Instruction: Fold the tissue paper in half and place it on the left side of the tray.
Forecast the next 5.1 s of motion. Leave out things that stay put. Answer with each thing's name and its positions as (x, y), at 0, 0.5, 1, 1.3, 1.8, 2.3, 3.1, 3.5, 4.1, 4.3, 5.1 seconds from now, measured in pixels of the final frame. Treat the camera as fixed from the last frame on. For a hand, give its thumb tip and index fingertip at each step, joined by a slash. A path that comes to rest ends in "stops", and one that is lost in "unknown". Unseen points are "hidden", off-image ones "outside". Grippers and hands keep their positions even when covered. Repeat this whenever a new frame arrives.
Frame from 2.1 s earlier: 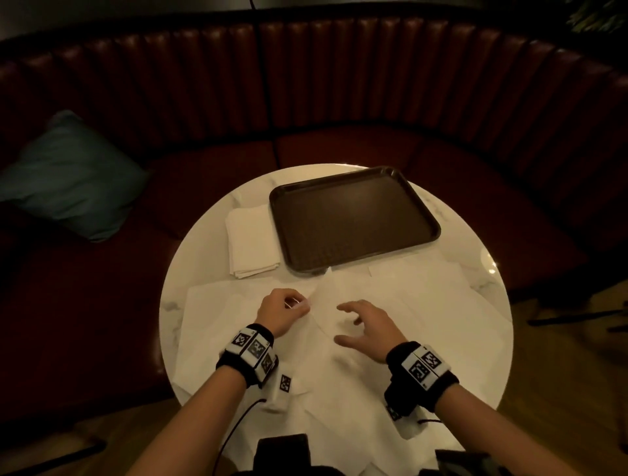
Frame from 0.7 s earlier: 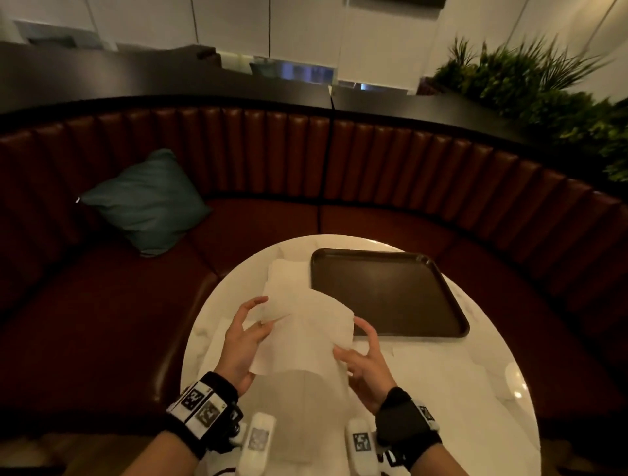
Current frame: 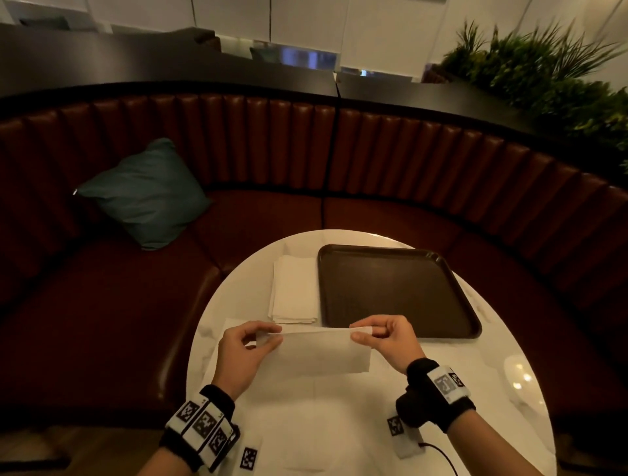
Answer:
white tissue paper: (319, 350) (301, 288) (292, 287) stops
white tissue paper: hidden hidden hidden hidden hidden (437, 441) (437, 441) (447, 434) (432, 432) (432, 433) (450, 419)
left hand: (281, 338)/(279, 330) (281, 305)/(278, 310) (281, 306)/(269, 300) (281, 305)/(270, 299) (316, 393)/(314, 396) (383, 459)/(364, 428) (443, 399)/(426, 379) (466, 396)/(453, 391) (417, 396)/(402, 365) (416, 409)/(399, 382) (440, 387)/(440, 372)
right hand: (352, 336)/(351, 329) (301, 243)/(305, 234) (284, 263)/(284, 249) (289, 259)/(287, 237) (368, 398)/(365, 382) outside/(419, 469) outside/(486, 468) (488, 451)/(491, 419) (444, 438)/(449, 428) (445, 438)/(448, 427) (448, 421)/(446, 400)

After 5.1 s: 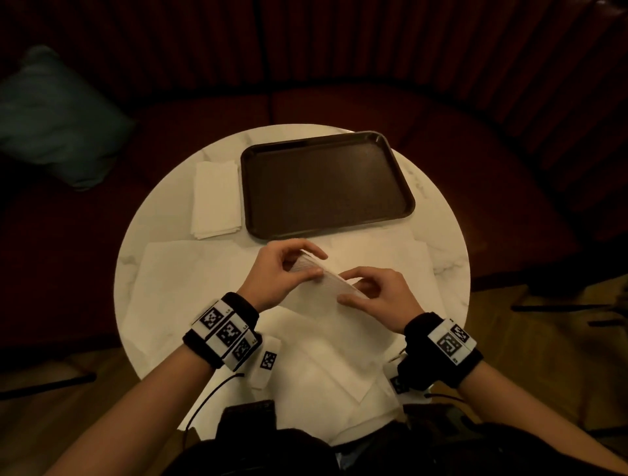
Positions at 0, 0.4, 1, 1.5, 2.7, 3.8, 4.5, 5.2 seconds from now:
white tissue paper: (329, 297) (284, 290) (204, 198) (211, 187) (216, 197) (216, 197) (216, 197) hidden
white tissue paper: hidden hidden hidden hidden (354, 306) (337, 281) (234, 255) (215, 188)
left hand: (324, 271)/(326, 256) (256, 250)/(250, 249) (207, 206)/(213, 209) (200, 187)/(191, 176) (340, 266)/(329, 249) (330, 251)/(329, 225) (214, 266)/(213, 249) (211, 195)/(205, 175)
right hand: (338, 299)/(338, 280) (312, 280)/(314, 273) (212, 171)/(234, 140) (225, 188)/(221, 171) (385, 319)/(392, 305) (347, 277)/(342, 270) (242, 229)/(228, 214) (221, 188)/(222, 172)

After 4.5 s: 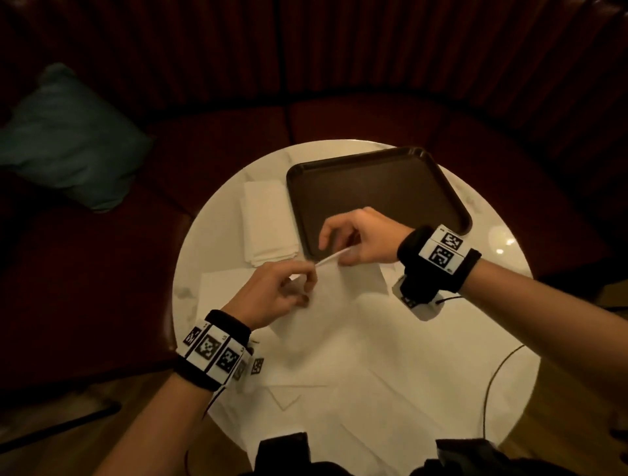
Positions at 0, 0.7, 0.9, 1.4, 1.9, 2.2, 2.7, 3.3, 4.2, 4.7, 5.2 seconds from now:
white tissue paper: (331, 292) (270, 212) (269, 219) (268, 220) (268, 220) (268, 220) (268, 220) (268, 220) (268, 220) (268, 220) hidden
white tissue paper: hidden hidden hidden hidden (415, 367) (416, 374) (438, 363) (396, 320) (349, 314) (313, 300) (267, 209)
left hand: (307, 304)/(312, 288) (267, 220)/(260, 199) (263, 227)/(254, 208) (267, 232)/(263, 215) (387, 352)/(372, 321) (388, 363)/(374, 340) (406, 324)/(396, 311) (381, 316)/(359, 284) (331, 303)/(302, 264) (300, 296)/(271, 248) (254, 222)/(242, 190)
right hand: (337, 264)/(321, 248) (278, 212)/(276, 195) (275, 220)/(276, 203) (339, 215)/(341, 198) (442, 358)/(442, 338) (425, 385)/(432, 350) (432, 358)/(434, 352) (389, 304)/(384, 288) (341, 295)/(337, 279) (328, 295)/(344, 267) (280, 222)/(274, 191)

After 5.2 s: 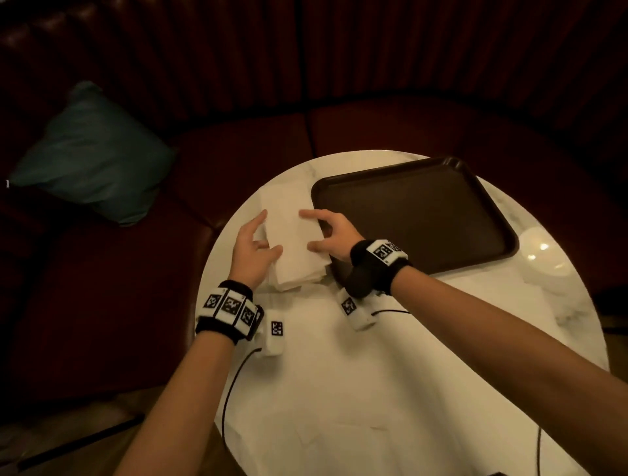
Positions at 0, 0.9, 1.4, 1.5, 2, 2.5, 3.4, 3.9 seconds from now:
white tissue paper: hidden hidden (477, 352) (477, 352) (505, 346) (462, 333) (385, 354) (381, 339)
left hand: (280, 247)/(267, 213) (359, 271)/(354, 256) (475, 320)/(471, 284) (477, 318)/(474, 286) (527, 330)/(485, 303) (432, 295)/(422, 284) (311, 330)/(337, 333) (355, 346)/(355, 338)
right hand: (307, 247)/(301, 213) (475, 303)/(473, 291) (514, 386)/(511, 361) (516, 384)/(512, 359) (543, 362)/(550, 319) (536, 359)/(514, 333) (455, 317)/(440, 331) (388, 323)/(369, 286)

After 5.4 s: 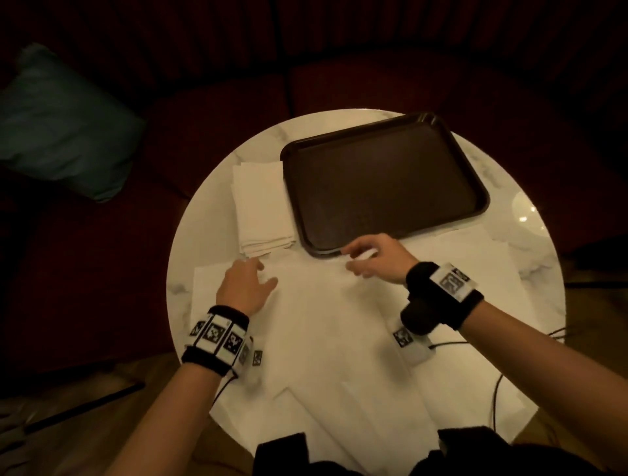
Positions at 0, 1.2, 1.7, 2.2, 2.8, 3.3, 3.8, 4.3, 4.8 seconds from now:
white tissue paper: (319, 314) (329, 321) (333, 322) (309, 292) (259, 199) (262, 205) stops
left hand: (276, 276)/(262, 266) (322, 308)/(318, 299) (317, 311)/(305, 308) (296, 282)/(276, 263) (254, 202)/(236, 168) (257, 220)/(246, 191) (262, 314)/(234, 289) (241, 308)/(230, 293) (232, 307)/(221, 293)
right hand: (346, 265)/(342, 254) (357, 315)/(353, 304) (339, 303)/(350, 297) (324, 274)/(341, 259) (277, 188)/(270, 170) (273, 211)/(275, 184) (319, 308)/(329, 282) (312, 313)/(327, 279) (313, 320)/(324, 285)

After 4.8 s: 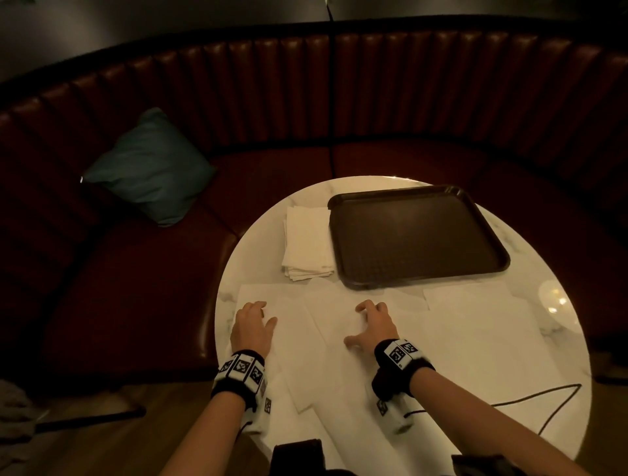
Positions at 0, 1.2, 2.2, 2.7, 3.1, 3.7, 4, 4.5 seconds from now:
white tissue paper: (309, 348) (342, 325) (323, 269) (308, 232) (310, 237) (305, 237) stops
left hand: (274, 317)/(266, 304) (303, 305)/(302, 310) (309, 250)/(312, 243) (295, 228)/(298, 213) (297, 237)/(301, 223) (292, 258)/(289, 243) (295, 252)/(278, 241) (292, 256)/(285, 239)
right hand: (344, 342)/(356, 312) (355, 313)/(354, 294) (338, 263)/(347, 239) (321, 222)/(318, 211) (326, 236)/(325, 223) (315, 238)/(322, 224) (313, 240)/(320, 224) (322, 245)/(327, 235)

